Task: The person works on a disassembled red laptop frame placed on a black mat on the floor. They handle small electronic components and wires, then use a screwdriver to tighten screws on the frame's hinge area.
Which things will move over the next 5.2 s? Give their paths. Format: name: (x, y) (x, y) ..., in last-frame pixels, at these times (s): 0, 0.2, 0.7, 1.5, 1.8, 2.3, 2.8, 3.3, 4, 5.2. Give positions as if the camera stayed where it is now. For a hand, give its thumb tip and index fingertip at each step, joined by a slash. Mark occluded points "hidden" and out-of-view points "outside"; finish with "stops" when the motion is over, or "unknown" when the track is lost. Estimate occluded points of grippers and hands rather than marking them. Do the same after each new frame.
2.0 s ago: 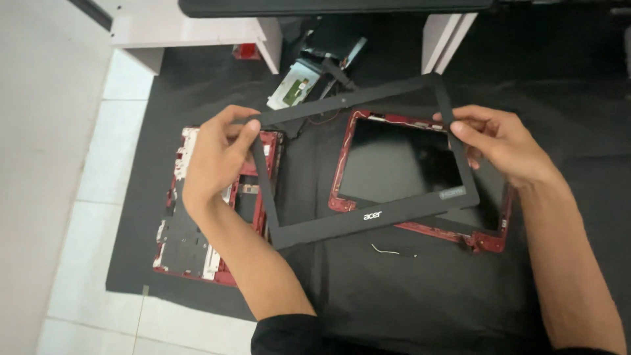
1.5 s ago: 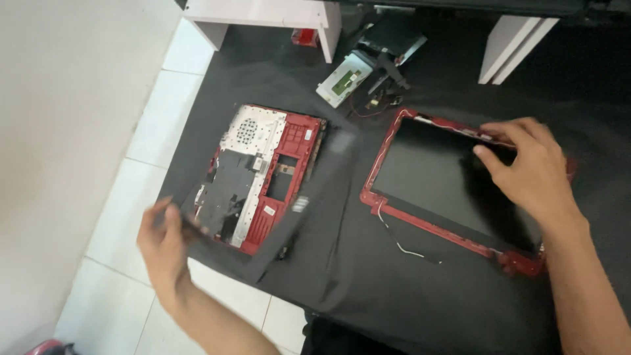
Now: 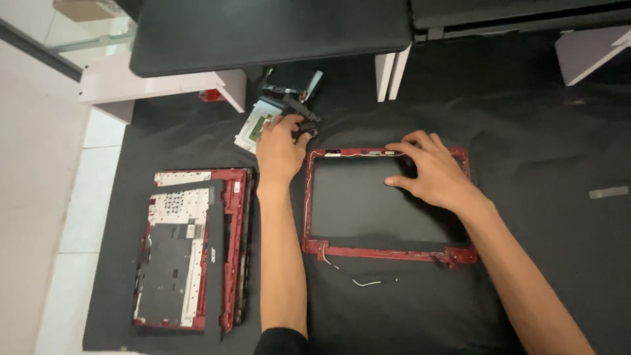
small metal laptop hinge: hidden hidden hidden hidden (332, 120) (387, 147) (407, 136) (398, 134) (413, 125) (419, 119)
black speaker bar with red wire: (300, 107) (301, 109) (307, 107) hidden hidden (300, 127) stops
left hand: (306, 135)/(299, 120) (310, 141)/(303, 126) (316, 142)/(312, 128) (313, 123)/(315, 120) (322, 111)/(327, 108) (382, 134)/(383, 127) (405, 148)/(406, 127) (390, 125)/(391, 124) (407, 130)/(404, 125) (415, 125)/(411, 117)
right hand: (388, 186)/(389, 148) (387, 181)/(391, 147) (407, 148)/(408, 141) (415, 147)/(413, 141) (405, 153)/(405, 139) (391, 157)/(389, 130) (411, 139)/(406, 121) (405, 143)/(411, 121) (404, 139)/(418, 113) (420, 131)/(428, 110)

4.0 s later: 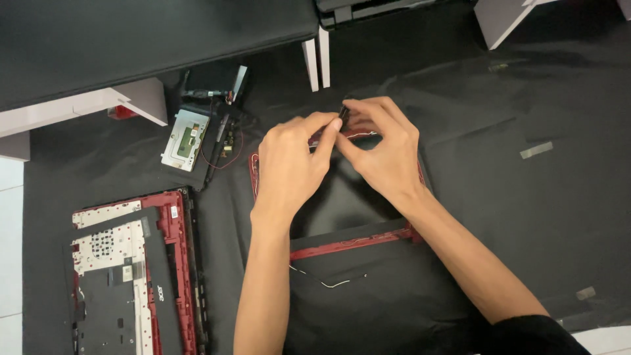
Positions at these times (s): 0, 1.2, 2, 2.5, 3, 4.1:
small metal laptop hinge: (343, 116) (348, 108) (351, 111) (355, 112) (355, 116) (318, 146)
left hand: (336, 123)/(333, 118) (345, 115)/(341, 107) (344, 121)/(341, 118) (361, 127)/(354, 125) (356, 129)/(349, 116) (296, 141)/(301, 127)
right hand: (337, 132)/(346, 102) (352, 121)/(354, 98) (362, 118)/(367, 101) (374, 114)/(373, 93) (363, 125)/(364, 107) (334, 158)/(327, 146)

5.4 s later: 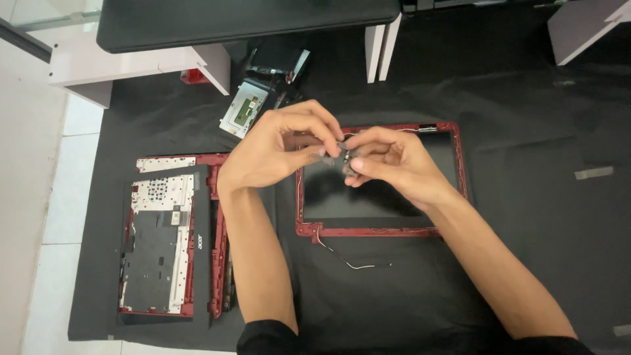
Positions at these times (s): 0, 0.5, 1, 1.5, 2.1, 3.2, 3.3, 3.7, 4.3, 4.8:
small metal laptop hinge: (344, 161) (342, 152) (314, 200) (314, 224) (314, 225) (317, 227) stops
left hand: (324, 155)/(334, 153) (315, 137)/(328, 137) (310, 192)/(311, 185) (309, 210)/(310, 208) (310, 212)/(308, 206) (312, 215)/(308, 204) (312, 214)/(308, 204) (307, 215)/(305, 203) (307, 217)/(302, 206) (308, 218)/(302, 207)
right hand: (356, 162)/(345, 147) (352, 160)/(357, 156) (316, 223)/(322, 219) (337, 220)/(339, 209) (326, 235)/(323, 210) (324, 250)/(329, 212) (323, 249)/(329, 213) (324, 247)/(328, 216) (325, 249)/(329, 222) (328, 248)/(330, 222)

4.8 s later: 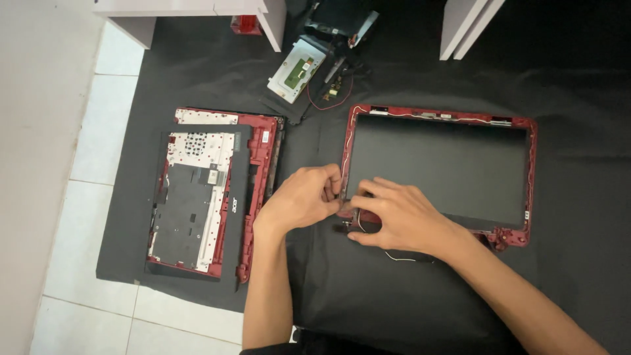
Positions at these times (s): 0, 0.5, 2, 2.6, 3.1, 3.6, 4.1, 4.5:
left hand: (336, 204)/(331, 192) (335, 203)/(332, 191) (268, 174)/(255, 144) (264, 182)/(255, 145) (253, 174)/(242, 143) (258, 172)/(257, 143) (274, 184)/(260, 143) (294, 153)/(259, 107)
right hand: (354, 239)/(359, 211) (353, 240)/(358, 211) (354, 237)/(350, 206) (353, 242)/(349, 204) stops

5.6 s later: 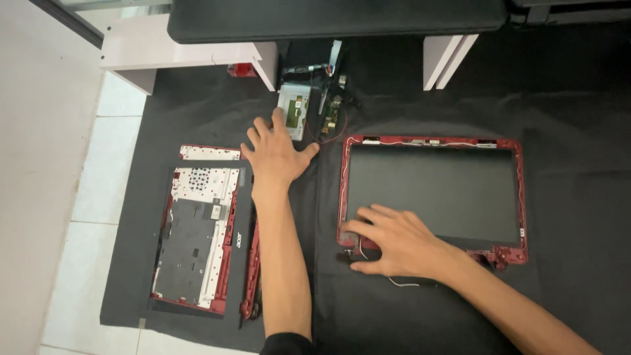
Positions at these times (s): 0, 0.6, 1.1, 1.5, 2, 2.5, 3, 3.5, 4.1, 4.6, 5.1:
small metal laptop hinge: (347, 248) (348, 248) (352, 244) (352, 239) (349, 241) (345, 244) (339, 246) stops
left hand: (314, 150)/(277, 109) (347, 121)/(344, 92) (355, 222)/(359, 198) (353, 223)/(359, 193) (353, 224)/(358, 196) (351, 227)/(356, 198) stops
right hand: (355, 269)/(348, 230) (359, 269)/(349, 237) (364, 264)/(364, 238) (363, 261)/(363, 233) (357, 263)/(358, 232) (355, 262)/(351, 238) (354, 262)/(350, 241) (358, 259)/(351, 243) (362, 258)/(353, 251) (373, 261)/(355, 254) (361, 264)/(350, 253)

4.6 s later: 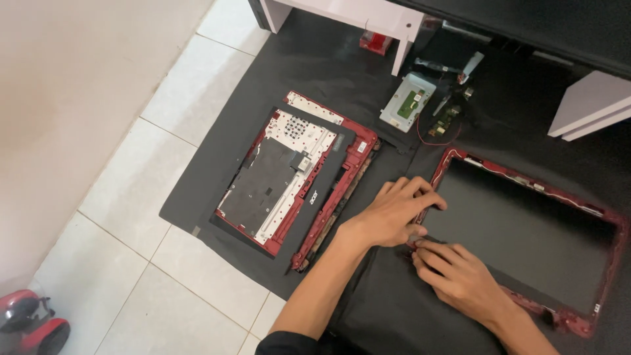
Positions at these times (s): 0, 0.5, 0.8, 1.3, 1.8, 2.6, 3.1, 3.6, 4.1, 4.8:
left hand: (423, 235)/(443, 209) (425, 239)/(444, 214) (420, 235)/(447, 213) (427, 234)/(448, 212) (428, 215)/(436, 198) (399, 222)/(405, 208) (366, 219)/(367, 197) (399, 227)/(395, 202) (415, 235)/(414, 211) (409, 234)/(410, 215)
right hand: (428, 276)/(416, 263) (421, 274)/(416, 259) (424, 274)/(422, 261) (444, 245)/(447, 230) (502, 231)/(521, 196) (473, 238)/(479, 211) (405, 205)/(404, 181) (413, 204)/(412, 188) (431, 218)/(431, 189) (418, 221)/(426, 197)

